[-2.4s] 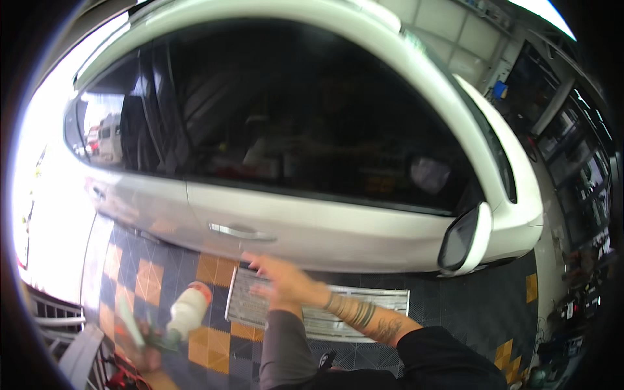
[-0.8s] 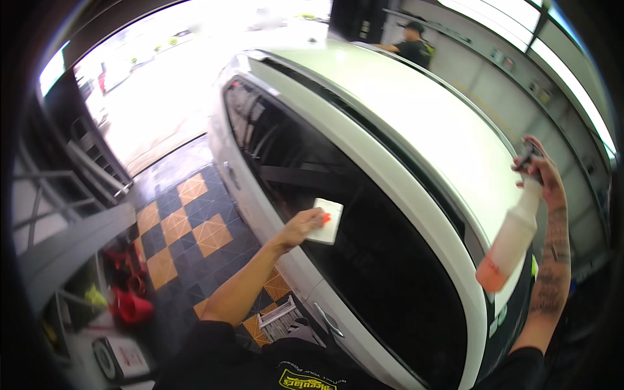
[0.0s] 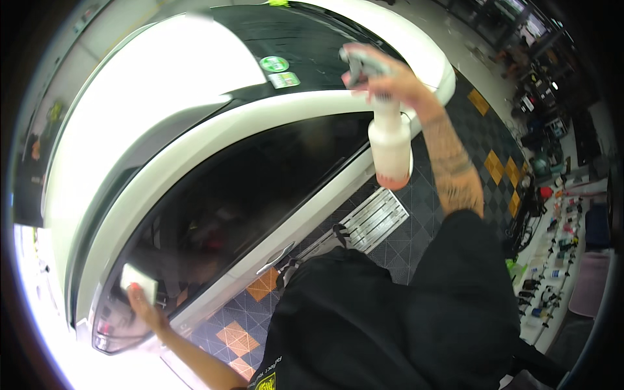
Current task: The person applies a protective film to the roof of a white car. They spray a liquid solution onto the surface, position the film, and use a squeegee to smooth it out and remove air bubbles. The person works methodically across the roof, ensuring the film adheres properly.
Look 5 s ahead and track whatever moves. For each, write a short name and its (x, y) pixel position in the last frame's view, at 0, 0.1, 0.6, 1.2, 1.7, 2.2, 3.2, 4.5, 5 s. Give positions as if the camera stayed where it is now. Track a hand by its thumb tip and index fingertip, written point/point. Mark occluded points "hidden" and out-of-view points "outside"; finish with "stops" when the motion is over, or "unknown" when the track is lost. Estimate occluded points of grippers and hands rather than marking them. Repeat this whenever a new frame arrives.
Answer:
translucent spray bottle with orange base: (388, 136) (411, 172) (378, 247) (374, 247) (359, 249) stops
flat white rectangular pad: (138, 285) (111, 269) (89, 236) (63, 176) (196, 111) (104, 124) (150, 114) (164, 101) (166, 101)
small orange squeegee tool: (135, 286) (106, 269) (81, 232) (53, 162) (195, 104) (74, 171) (47, 220) hidden hidden
left hand: (133, 290)/(129, 283) (113, 278)/(104, 270) (53, 161)/(49, 161) (56, 139)/(61, 137) (182, 110)/(190, 111) (68, 177)/(76, 178) (44, 219)/(45, 221) (104, 94)/(106, 96) (94, 106)/(96, 107)
right hand: (369, 86)/(345, 49) (389, 146)/(382, 119) (377, 249)/(380, 250) (371, 249)/(378, 246) (240, 145)/(235, 113) (110, 132)/(109, 123) (151, 125)/(151, 118) (167, 109)/(167, 103) (167, 111)/(167, 106)

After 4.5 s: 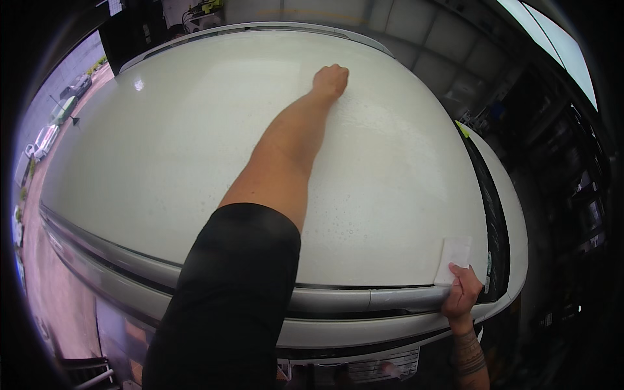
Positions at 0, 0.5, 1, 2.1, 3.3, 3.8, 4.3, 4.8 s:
left hand: (325, 73)/(323, 78) (300, 71)/(299, 74) (113, 118)/(114, 120) (297, 81)/(295, 85) (346, 103)/(340, 104) (192, 94)/(193, 96) (147, 94)/(149, 95) (273, 90)/(271, 94)

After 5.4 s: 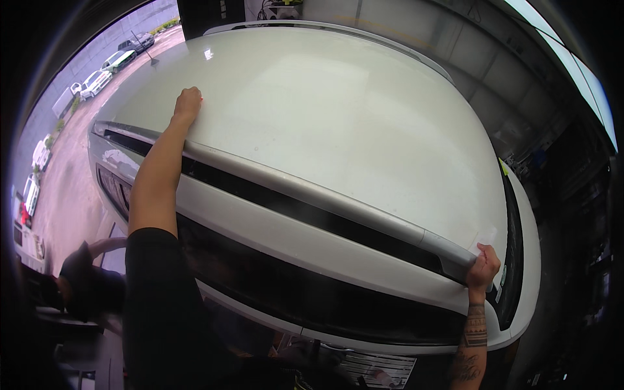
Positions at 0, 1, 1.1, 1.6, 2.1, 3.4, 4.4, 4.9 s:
small orange squeegee tool: (201, 99) hidden hidden hidden (255, 115) hidden hidden hidden
left hand: (202, 96)/(201, 96) (249, 104)/(241, 102) (250, 108)/(241, 104) (245, 109)/(244, 108) (246, 123)/(261, 107) (261, 67)/(260, 70) (427, 124)/(425, 126) (304, 78)/(304, 80)

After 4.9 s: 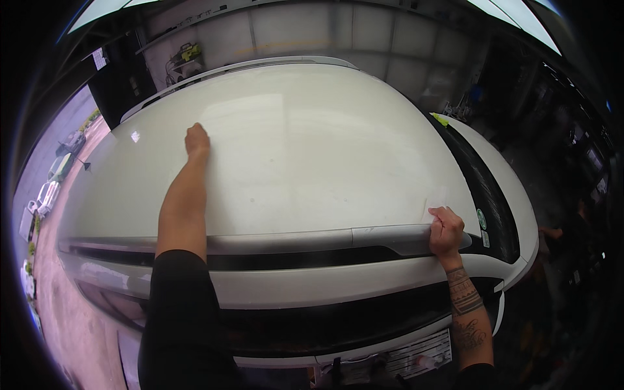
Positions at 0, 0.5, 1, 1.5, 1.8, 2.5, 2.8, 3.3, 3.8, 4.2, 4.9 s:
flat white rectangular pad: (435, 207) (420, 203) (433, 206) (428, 199) (426, 204) (425, 204) (431, 199) (435, 202) (436, 201) (437, 199) (392, 182)
left hand: (204, 133)/(205, 136) (147, 147)/(152, 147) (277, 126)/(277, 129) (341, 130)/(339, 134) (125, 163)/(130, 163) (126, 163)/(129, 163) (341, 141)/(339, 144) (298, 134)/(299, 136) (170, 162)/(172, 166) (180, 164)/(182, 167) (364, 173)/(360, 181)
right hand: (439, 218)/(433, 212) (434, 219)/(428, 213) (437, 215)/(432, 209) (430, 208)/(425, 203) (432, 215)/(425, 209) (430, 214)/(424, 207) (436, 208)/(430, 202) (442, 212)/(435, 205) (441, 213)/(435, 206) (441, 210)/(435, 203) (402, 196)/(397, 175)

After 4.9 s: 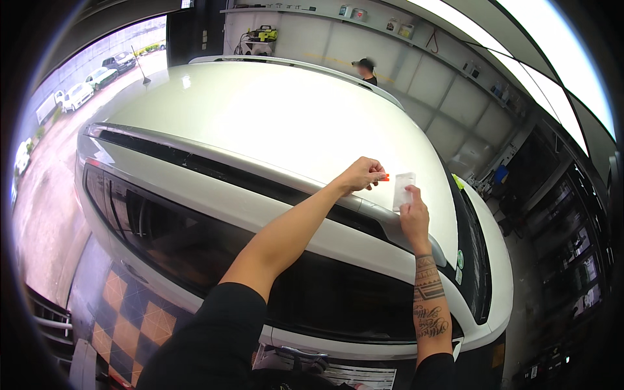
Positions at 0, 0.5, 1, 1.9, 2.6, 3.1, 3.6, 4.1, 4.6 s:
flat white rectangular pad: (404, 191) (358, 153) (313, 142) (219, 126) (209, 129) (214, 127) (208, 129) stops
small orange squeegee tool: (383, 177) (348, 168) (308, 159) (362, 132) (331, 168) (351, 145) (343, 156) (329, 197) (350, 169)
left hand: (386, 175)/(381, 180) (355, 176)/(349, 170) (310, 155)/(309, 154) (217, 148)/(220, 136) (206, 149)/(209, 137) (210, 145)/(213, 135) (205, 148)/(207, 137) (198, 149)/(200, 139) (200, 147)/(201, 138)
right hand: (408, 204)/(409, 188) (353, 171)/(359, 170) (310, 164)/(308, 167) (359, 135)/(360, 139) (334, 171)/(335, 169) (352, 148)/(352, 149) (345, 157)/(347, 158) (333, 200)/(340, 198) (352, 171)/(358, 173)

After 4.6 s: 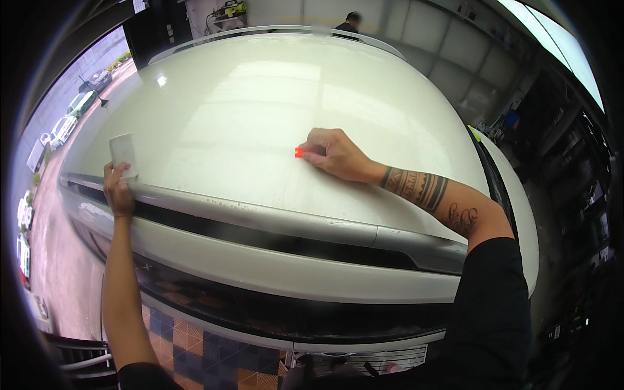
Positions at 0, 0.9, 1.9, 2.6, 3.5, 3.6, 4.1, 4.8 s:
small orange squeegee tool: (300, 152) (328, 129) (356, 137) (341, 166) (314, 114) (302, 118) (280, 199) (265, 179)
right hand: (304, 156)/(313, 155) (332, 130)/(334, 133) (362, 142)/(359, 141) (356, 171)/(352, 169) (317, 114)/(318, 118) (304, 130)/(305, 133) (290, 181)/(292, 179) (284, 163)/(285, 164)

